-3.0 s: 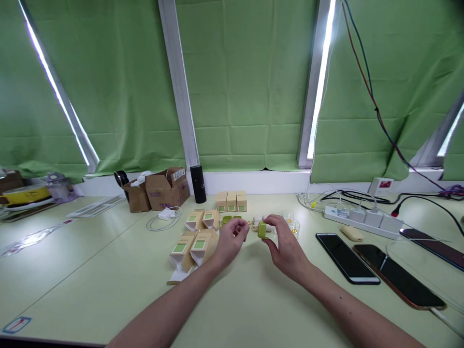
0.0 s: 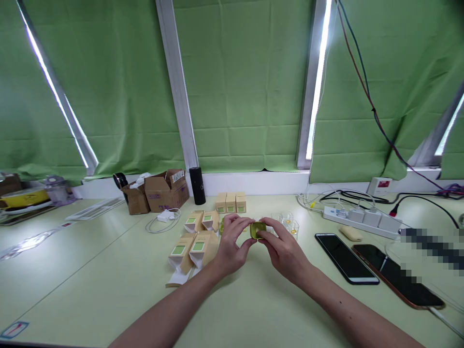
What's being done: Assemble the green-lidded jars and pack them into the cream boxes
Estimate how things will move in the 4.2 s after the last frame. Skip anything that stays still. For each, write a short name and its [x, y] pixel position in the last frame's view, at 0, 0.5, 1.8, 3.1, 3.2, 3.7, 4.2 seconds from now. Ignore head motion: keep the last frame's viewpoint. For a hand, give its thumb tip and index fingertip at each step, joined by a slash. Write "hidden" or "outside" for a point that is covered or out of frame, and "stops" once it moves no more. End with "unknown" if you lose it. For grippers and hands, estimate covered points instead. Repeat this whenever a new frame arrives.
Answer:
green jar lid: [257, 230] [258, 229] [259, 229] [243, 218] stops
small white jar insert: [267, 228] [267, 228] [267, 228] [267, 228] [267, 228] [265, 227] [263, 219]
left hand: [254, 237]/[256, 223] [255, 237]/[255, 222] [254, 232]/[254, 235] [240, 221]/[239, 213] stops
right hand: [266, 238]/[255, 234] [265, 238]/[257, 228] [263, 233]/[262, 224] [273, 228]/[268, 221] [273, 229]/[267, 223] [271, 230]/[267, 226] [266, 218]/[262, 221]

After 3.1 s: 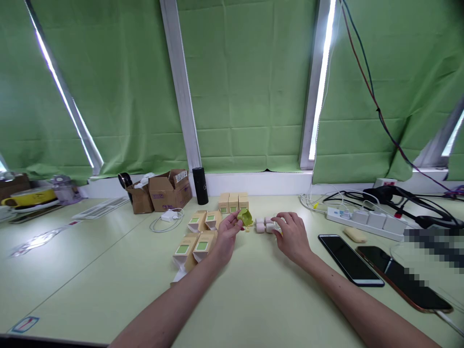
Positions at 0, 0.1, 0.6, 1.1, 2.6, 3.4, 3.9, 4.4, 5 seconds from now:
green jar lid: [246, 217] [245, 218] [245, 218] [245, 218] [245, 220] [246, 221] [251, 223] [256, 227] [257, 227]
left hand: [243, 221]/[242, 213] [243, 221]/[242, 212] [243, 222]/[241, 213] [242, 221]/[240, 212] [242, 222]/[241, 214] [244, 221]/[244, 215] [250, 222]/[249, 220] [258, 228]/[254, 223] [261, 231]/[255, 225]
right hand: [276, 228]/[270, 222] [275, 229]/[270, 223] [274, 230]/[269, 226] [269, 218]/[264, 221] [266, 233]/[264, 222] [262, 231]/[266, 221] [264, 227]/[264, 221] [262, 228]/[262, 224] [262, 228]/[260, 222]

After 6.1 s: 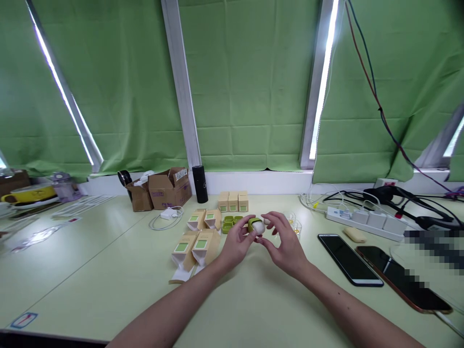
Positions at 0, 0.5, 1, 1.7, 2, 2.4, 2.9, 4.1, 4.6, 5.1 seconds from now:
left hand: [259, 231]/[257, 218] [260, 228]/[263, 225] [261, 235]/[263, 232] [261, 233]/[262, 225] [260, 234]/[262, 224] [261, 233]/[262, 223] [260, 229]/[260, 223] [255, 229]/[258, 222] [256, 229]/[260, 223] [251, 223]/[251, 219]
right hand: [260, 236]/[261, 219] [263, 239]/[255, 227] [266, 235]/[260, 224] [266, 237]/[257, 225] [266, 237]/[256, 224] [267, 237]/[256, 224] [264, 237]/[254, 224] [264, 237]/[255, 222] [264, 239]/[257, 222] [262, 230]/[265, 221]

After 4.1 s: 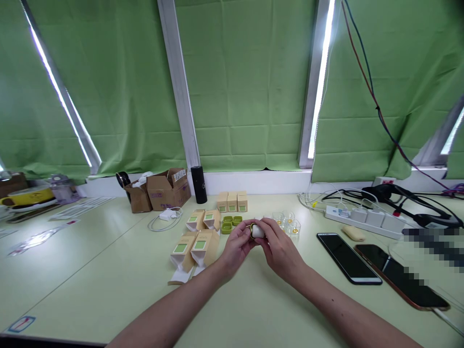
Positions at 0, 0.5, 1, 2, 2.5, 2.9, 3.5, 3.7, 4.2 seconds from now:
green jar lid: [253, 230] [254, 230] [256, 227] [250, 223] [246, 218] [245, 217] [240, 218] stops
small white jar insert: [258, 231] [259, 231] [262, 223] [255, 219] [251, 219] [249, 219] stops
clear square jar: hidden hidden hidden hidden [281, 230] [280, 229] [265, 221] [265, 221] [262, 228]
left hand: [253, 229]/[257, 223] [254, 229]/[258, 223] [249, 224]/[249, 219] [254, 226]/[250, 218] [248, 219]/[247, 220] [246, 218]/[245, 219] [242, 216]/[244, 219] stops
right hand: [262, 237]/[253, 222] [262, 239]/[255, 222] [261, 230]/[263, 221] [266, 225]/[264, 226] [286, 229]/[281, 226] [286, 229]/[281, 229] [274, 224]/[273, 221] [274, 222]/[271, 215] [263, 236]/[266, 220]

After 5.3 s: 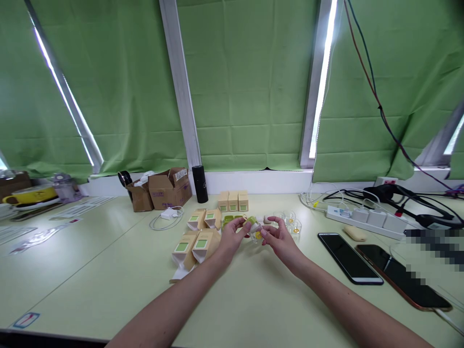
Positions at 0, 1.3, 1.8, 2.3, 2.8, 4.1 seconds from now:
green jar lid: [251, 222] [255, 228] [257, 225] [258, 225] [263, 223] [255, 228]
left hand: [253, 223]/[252, 224] [250, 222]/[249, 220] [259, 233]/[253, 222] [260, 231]/[254, 223] [250, 221]/[249, 221] [261, 241]/[258, 220]
right hand: [262, 228]/[268, 222] [263, 228]/[268, 220] [264, 226]/[264, 217] [264, 226]/[262, 220] [269, 221]/[268, 221] [273, 219]/[270, 220]

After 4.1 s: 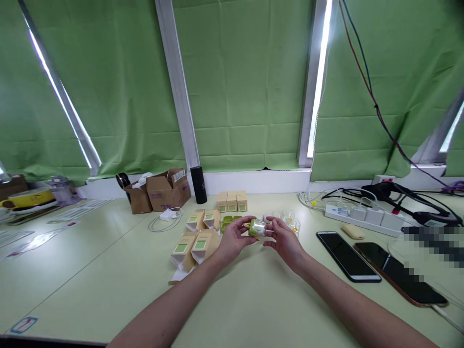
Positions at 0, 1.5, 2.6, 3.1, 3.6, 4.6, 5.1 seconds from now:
green jar lid: [254, 228] [257, 242] stops
clear square jar: [262, 229] [259, 250] stops
cream box with green label: [204, 247] [204, 247] [212, 245] [210, 239] [242, 212] [252, 229] [250, 232]
left hand: [260, 241]/[256, 220] [259, 257]/[263, 241] [215, 254]/[208, 246] [209, 247]/[208, 237] [242, 225]/[243, 213] [240, 228]/[245, 221] [249, 236]/[243, 225]
right hand: [271, 219]/[268, 220] [270, 221]/[271, 224] [271, 222]/[271, 225] [272, 220]/[271, 222] [264, 222]/[263, 218] [268, 240]/[263, 222] [266, 237]/[267, 218]

